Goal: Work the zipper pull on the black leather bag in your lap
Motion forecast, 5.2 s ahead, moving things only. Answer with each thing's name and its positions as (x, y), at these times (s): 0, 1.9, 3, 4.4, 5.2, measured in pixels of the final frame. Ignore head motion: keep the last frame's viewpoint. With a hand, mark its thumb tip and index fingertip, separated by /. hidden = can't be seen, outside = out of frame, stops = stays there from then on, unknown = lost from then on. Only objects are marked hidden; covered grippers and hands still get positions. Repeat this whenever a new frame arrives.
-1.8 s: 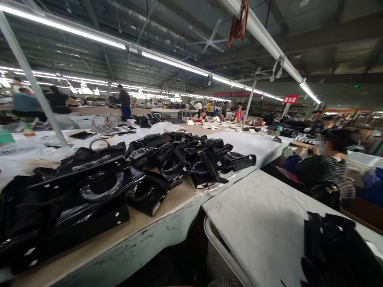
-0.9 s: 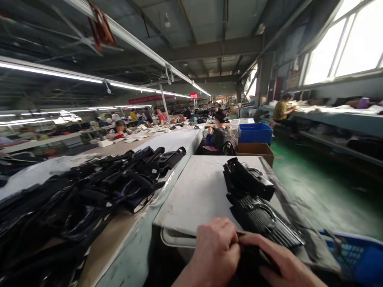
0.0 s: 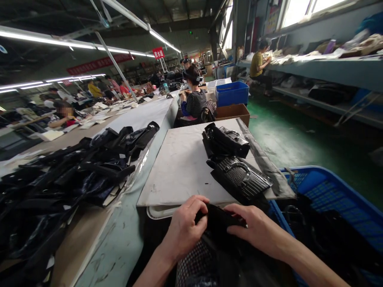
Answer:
black leather bag: (230, 251) (229, 244) (246, 266) (250, 274) (258, 279)
left hand: (204, 217)/(206, 218) (215, 221)/(217, 227) (222, 217)/(221, 224) (223, 223)/(219, 234) (226, 220)/(222, 231)

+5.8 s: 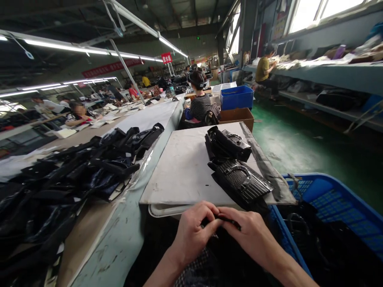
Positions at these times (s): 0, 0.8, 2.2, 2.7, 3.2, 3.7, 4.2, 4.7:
black leather bag: (230, 259) (228, 260) (220, 257) (221, 259) (222, 256) (227, 260) (225, 265) (224, 254)
left hand: (219, 221)/(215, 227) (210, 223)/(213, 227) (200, 222)/(201, 211) (192, 234)/(207, 215) (197, 228)/(202, 210) (204, 228)/(204, 216) (209, 243)/(203, 209) (205, 229)/(204, 204)
right hand: (224, 220)/(214, 216) (223, 220)/(212, 214) (213, 212)/(207, 213) (214, 217)/(209, 217) (214, 218)/(209, 215) (216, 221)/(208, 215) (209, 217)/(208, 219) (209, 213)/(206, 219)

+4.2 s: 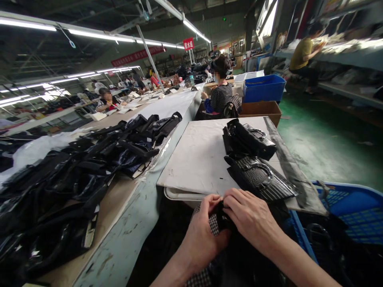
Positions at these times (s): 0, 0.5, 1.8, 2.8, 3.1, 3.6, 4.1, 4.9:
black leather bag: (242, 257) (243, 248) (244, 252) (240, 250) (242, 249) (241, 248) (243, 252) (246, 248)
left hand: (226, 233)/(222, 200) (222, 219)/(223, 196) (219, 222)/(226, 197) (217, 214)/(221, 205) (220, 215)/(223, 206) (220, 213)/(225, 206) (222, 215)/(222, 222) (226, 207)/(229, 204)
right hand: (227, 208)/(226, 210) (228, 205)/(225, 210) (224, 204)/(226, 208) (224, 208)/(221, 213) (230, 211)/(229, 214) (230, 208)/(229, 213) (231, 212)/(232, 215) (243, 219)/(242, 203)

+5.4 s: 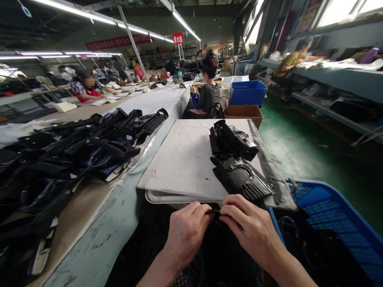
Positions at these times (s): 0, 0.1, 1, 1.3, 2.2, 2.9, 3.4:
black leather bag: (227, 257) (228, 257) (229, 264) (229, 263) (238, 260) (234, 250) (234, 255)
left hand: (211, 214)/(213, 213) (211, 214)/(213, 213) (211, 218)/(215, 215) (214, 222)/(217, 218) (223, 223)/(221, 220) (218, 210)/(226, 215) (222, 212)/(223, 215)
right hand: (225, 214)/(222, 218) (224, 214)/(225, 217) (226, 221)/(221, 224) (227, 218)/(222, 222) (229, 215)/(235, 209) (230, 215)/(227, 216) (228, 213)/(224, 216)

